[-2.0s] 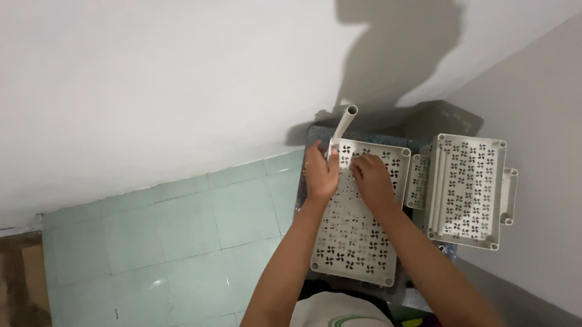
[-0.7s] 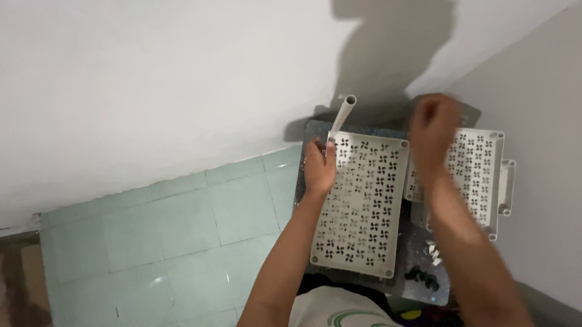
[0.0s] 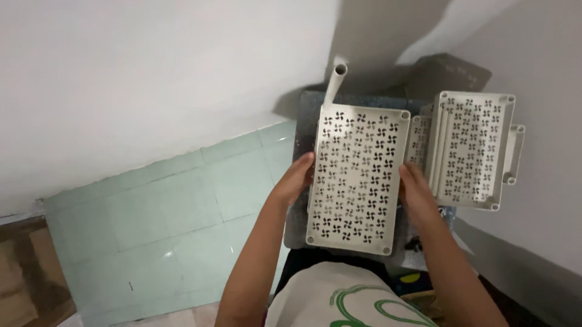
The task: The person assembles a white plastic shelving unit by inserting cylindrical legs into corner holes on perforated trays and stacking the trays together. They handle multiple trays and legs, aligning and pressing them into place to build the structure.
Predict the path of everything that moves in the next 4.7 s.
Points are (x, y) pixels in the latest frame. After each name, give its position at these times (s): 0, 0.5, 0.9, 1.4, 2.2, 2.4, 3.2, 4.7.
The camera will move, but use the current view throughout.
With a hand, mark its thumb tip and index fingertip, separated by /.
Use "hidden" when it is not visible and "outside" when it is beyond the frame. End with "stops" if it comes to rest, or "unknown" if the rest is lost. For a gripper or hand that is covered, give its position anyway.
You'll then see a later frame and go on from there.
left hand: (310, 153)/(324, 154) (300, 178)/(319, 176) (299, 178)/(316, 178) (298, 181)/(313, 178) (306, 181)/(314, 178) (311, 173)/(309, 167) (314, 171)/(313, 159) (314, 172)/(318, 163)
right hand: (401, 165)/(399, 158) (323, 195)/(328, 176) (312, 192)/(312, 187) (312, 196)/(313, 187) (465, 68)/(462, 73) (413, 108)/(417, 101) (317, 166)/(319, 161) (317, 162)/(318, 158)

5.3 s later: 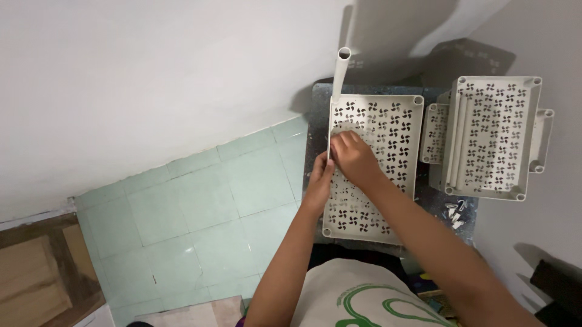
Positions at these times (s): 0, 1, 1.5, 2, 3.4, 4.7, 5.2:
white perforated plastic tray: (372, 168) (369, 171) (366, 171) (363, 169) (381, 167) (383, 178) (383, 180)
white plastic tube leg: (340, 75) (340, 75) (340, 75) (340, 75) (370, 63) (379, 81) (378, 85)
left hand: (332, 160)/(335, 152) (330, 161)/(329, 153) (343, 175)/(324, 153) (361, 212)/(342, 182) (359, 117)/(350, 91) (365, 115)/(361, 97) (369, 130)/(357, 98)
right hand: (335, 149)/(335, 145) (478, 63)/(472, 71) (412, 155)/(421, 141) (396, 216)/(409, 193) (342, 67)/(336, 81) (386, 82)/(356, 92) (394, 71)/(359, 101)

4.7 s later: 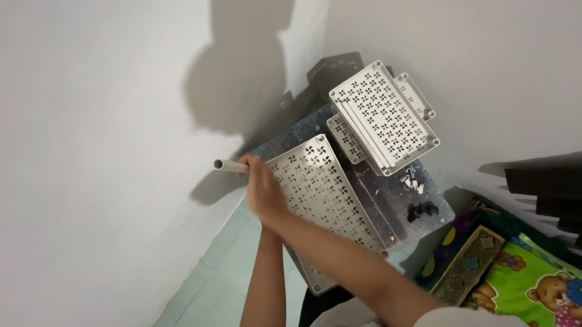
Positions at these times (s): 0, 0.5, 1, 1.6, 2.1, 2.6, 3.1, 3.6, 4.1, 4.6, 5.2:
white perforated plastic tray: (320, 207) (321, 209) (322, 210) (317, 213) (319, 216) (313, 217) (301, 192) (296, 182) (296, 182) (295, 192) (290, 185)
white plastic tube leg: (238, 167) (244, 166) (248, 159) (296, 96) (376, 112) (374, 137) hidden hidden hidden hidden hidden
white wheeled base tray with four legs: hidden hidden hidden hidden hidden hidden (333, 257) (329, 259) (329, 259) (327, 269) (321, 250)
left hand: (272, 173)/(261, 162) (283, 181)/(258, 165) (285, 183)/(264, 167) (281, 180)/(261, 167) (276, 178)/(254, 168) (305, 278)/(292, 254) (298, 252)/(296, 242) (275, 224)/(283, 223) (278, 222)/(284, 224) (280, 226)/(285, 226) (275, 236)/(289, 229)
right hand: (252, 157)/(243, 172) (253, 145)/(251, 175) (246, 142)/(253, 170) (310, 109)/(287, 123) (389, 128)/(391, 121) (388, 193)/(386, 183) (361, 225)/(353, 213) (341, 191)/(337, 188) (343, 188)/(342, 188) (324, 217)/(324, 198) (331, 220)/(329, 205)

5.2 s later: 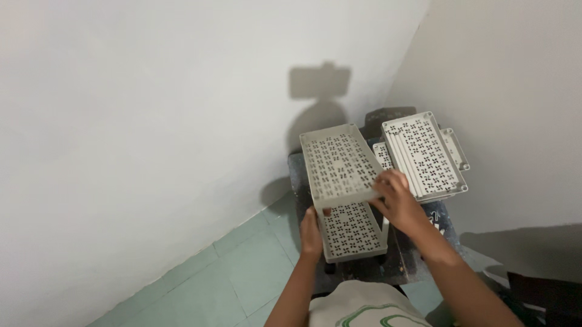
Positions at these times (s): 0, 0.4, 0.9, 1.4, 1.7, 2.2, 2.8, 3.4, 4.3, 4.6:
white perforated plastic tray: (341, 166) (354, 195) (375, 208) (388, 201) (387, 200) (393, 197) (388, 190) (391, 193) (338, 154) (333, 145)
white wheeled base tray with four legs: (350, 229) (346, 230) (340, 232) (306, 221) (309, 224) (320, 237) (323, 239) (319, 232) (328, 242) (322, 226)
left hand: (311, 208)/(323, 208) (308, 191)/(298, 174) (318, 192)/(321, 185) (360, 222)/(357, 212) (357, 220)/(357, 212) (360, 205)/(356, 203) (363, 201)/(357, 200) (362, 209)/(358, 207) (289, 169)/(293, 171) (295, 169)/(303, 169)
right hand: (370, 202)/(373, 188) (397, 246)/(400, 239) (435, 253)/(430, 239) (391, 231)/(386, 222) (377, 220)/(367, 220) (386, 212)/(385, 208) (407, 190)/(399, 199) (368, 207)/(371, 208) (361, 176)/(363, 175) (377, 162)/(370, 158)

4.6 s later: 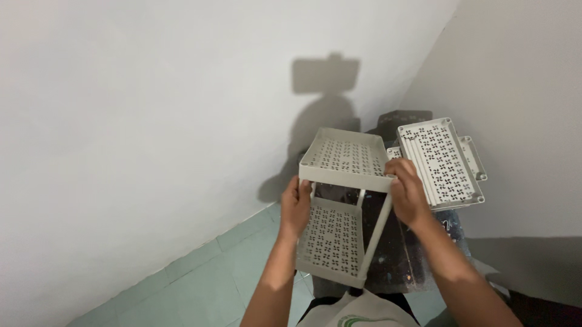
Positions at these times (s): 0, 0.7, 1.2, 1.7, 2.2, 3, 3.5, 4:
white perforated plastic tray: (347, 158) (363, 158) (365, 168) (369, 165) (369, 170) (391, 129) (442, 129) (443, 149)
white wheeled base tray with four legs: (331, 240) (349, 242) (344, 251) (345, 239) (347, 242) (341, 236) (328, 214) (334, 207)
left hand: (307, 179)/(314, 180) (330, 187)/(332, 185) (329, 193)/(331, 188) (332, 196)/(335, 195) (330, 200)/(331, 201) (327, 218)/(327, 223) (330, 232)/(328, 243) (326, 252)/(324, 259)
right hand: (391, 179)/(384, 174) (392, 178)/(392, 173) (446, 90)/(448, 105) (386, 168)/(385, 155) (359, 209)/(372, 195) (397, 178)/(414, 174) (452, 190)/(456, 192) (450, 203)/(446, 200)

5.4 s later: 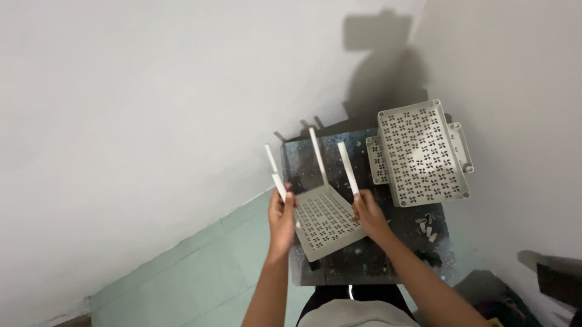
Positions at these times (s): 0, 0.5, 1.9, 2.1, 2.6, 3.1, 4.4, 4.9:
white wheeled base tray with four legs: (325, 221) (309, 212) (299, 208) (312, 201) (317, 198) (315, 200) (318, 194) (324, 194)
left hand: (290, 195)/(292, 189) (339, 248)/(321, 222) (337, 229)/(309, 226) (335, 226)/(303, 225) (330, 231)/(294, 227) (292, 233)/(277, 231) (303, 205)/(284, 217) (300, 202)/(283, 215)
right hand: (358, 197)/(354, 200) (333, 187)/(327, 189) (330, 177)/(318, 178) (341, 196)/(332, 192) (336, 216)/(333, 210) (366, 131)/(370, 137) (336, 189)/(340, 187) (369, 135)/(367, 109)

